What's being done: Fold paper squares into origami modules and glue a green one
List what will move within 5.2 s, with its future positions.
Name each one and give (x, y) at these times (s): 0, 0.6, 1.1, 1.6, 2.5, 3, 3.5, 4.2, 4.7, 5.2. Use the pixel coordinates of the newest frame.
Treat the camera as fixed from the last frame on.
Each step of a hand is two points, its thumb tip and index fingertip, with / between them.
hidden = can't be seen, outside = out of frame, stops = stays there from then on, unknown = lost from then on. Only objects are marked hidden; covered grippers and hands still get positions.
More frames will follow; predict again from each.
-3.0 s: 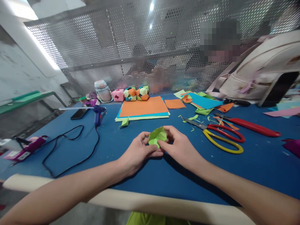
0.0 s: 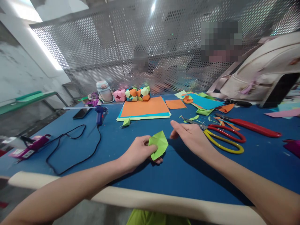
green origami paper module: (159, 145) (157, 148) (156, 148) (157, 146) (158, 146) (158, 147) (159, 147) (159, 148) (159, 149) (160, 152)
left hand: (160, 147)/(159, 147) (159, 149)/(159, 148) (162, 145)/(160, 147) (159, 140)/(165, 143) (157, 143)/(160, 140) (156, 139)/(164, 139) (156, 145)/(163, 140) (156, 144)/(163, 141) (157, 140)/(164, 142) (156, 144)/(163, 145)
right hand: (170, 124)/(170, 135) (165, 142)/(163, 147) (164, 145)/(156, 147) (165, 145)/(154, 143) (162, 140)/(162, 144) (163, 140)/(160, 143) (163, 139)/(162, 143) (163, 140)/(161, 144) (163, 140)/(161, 145) (160, 143)/(159, 145)

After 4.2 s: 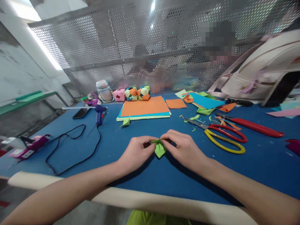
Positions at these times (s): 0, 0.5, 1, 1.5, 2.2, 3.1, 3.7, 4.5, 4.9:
left hand: (156, 145)/(163, 141) (156, 140)/(164, 142) (156, 145)/(163, 145) (154, 141)/(159, 143) (153, 142)/(154, 145) (156, 141)/(160, 145) (157, 143)/(159, 148) (156, 139)/(159, 142) (156, 141)/(159, 145)

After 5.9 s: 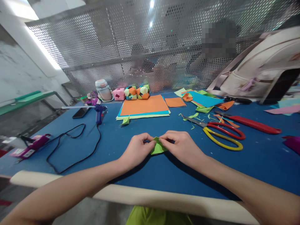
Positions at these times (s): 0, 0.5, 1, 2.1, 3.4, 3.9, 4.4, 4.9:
green origami paper module: (158, 146) (158, 148) (156, 145) (157, 140) (157, 139) (162, 131) (156, 138) (158, 139)
small green origami module: (125, 121) (125, 121) (125, 121) (124, 123) (153, 139) stops
left hand: (155, 142)/(156, 146) (156, 143)/(153, 146) (154, 141)/(149, 144) (122, 113)/(124, 116) (152, 137)/(157, 134) (151, 140)/(155, 135) (152, 139)/(157, 133) (156, 141)/(156, 134)
right hand: (161, 139)/(159, 145) (160, 140)/(157, 146) (159, 142)/(152, 140) (158, 138)/(159, 135) (160, 134)/(160, 133) (162, 130)/(164, 128) (160, 134)/(161, 134) (162, 133)/(162, 134)

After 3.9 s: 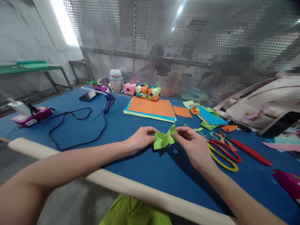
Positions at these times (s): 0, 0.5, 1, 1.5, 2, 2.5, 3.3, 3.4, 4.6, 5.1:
green origami paper module: (172, 135) (164, 139) (165, 141) (166, 141) (166, 141) (170, 140) (164, 142) stops
left hand: (157, 140)/(162, 137) (160, 140)/(164, 135) (164, 142)/(164, 136) (166, 144)/(165, 136) (167, 144)/(164, 137) (169, 147)/(165, 136) (162, 137)/(159, 140) (162, 137)/(159, 140) (165, 135)/(163, 140) (164, 136)/(161, 140)
right hand: (173, 134)/(173, 132) (169, 138)/(170, 137) (171, 136)/(170, 137) (171, 136)/(170, 137) (171, 136)/(171, 136) (171, 136)/(173, 131) (169, 137)/(169, 139) (170, 137)/(169, 141) (168, 138)/(167, 140) (168, 139)/(167, 139)

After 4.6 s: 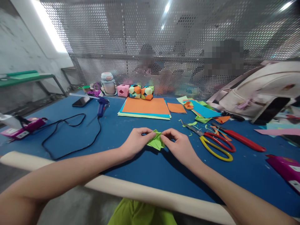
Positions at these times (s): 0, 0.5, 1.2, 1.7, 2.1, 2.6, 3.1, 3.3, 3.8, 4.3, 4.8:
left hand: (158, 133)/(157, 138) (157, 134)/(156, 139) (159, 135)/(157, 140) (155, 134)/(156, 131) (155, 136)/(159, 136) (156, 137)/(158, 139) (156, 137)/(158, 142) (156, 137)/(157, 142) (156, 140)/(157, 144) (156, 140)/(156, 144) (156, 140)/(156, 138)

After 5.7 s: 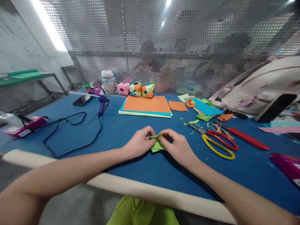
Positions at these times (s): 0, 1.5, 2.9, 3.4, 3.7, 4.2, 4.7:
green origami paper module: (157, 144) (160, 141) (161, 137) (160, 136) (159, 137) (162, 134) (161, 135)
small green origami module: (155, 144) (158, 141) (158, 138) stops
left hand: (157, 139)/(154, 139) (159, 137)/(156, 140) (160, 138)/(160, 135) (159, 136)/(158, 134) (156, 137)/(157, 136) (160, 132)/(157, 130) (156, 132)/(155, 132)
right hand: (160, 137)/(158, 138) (164, 133)/(164, 137) (162, 136)/(168, 142) (161, 136)/(166, 140) (159, 136)/(164, 142) (162, 132)/(167, 140) (160, 136)/(166, 142)

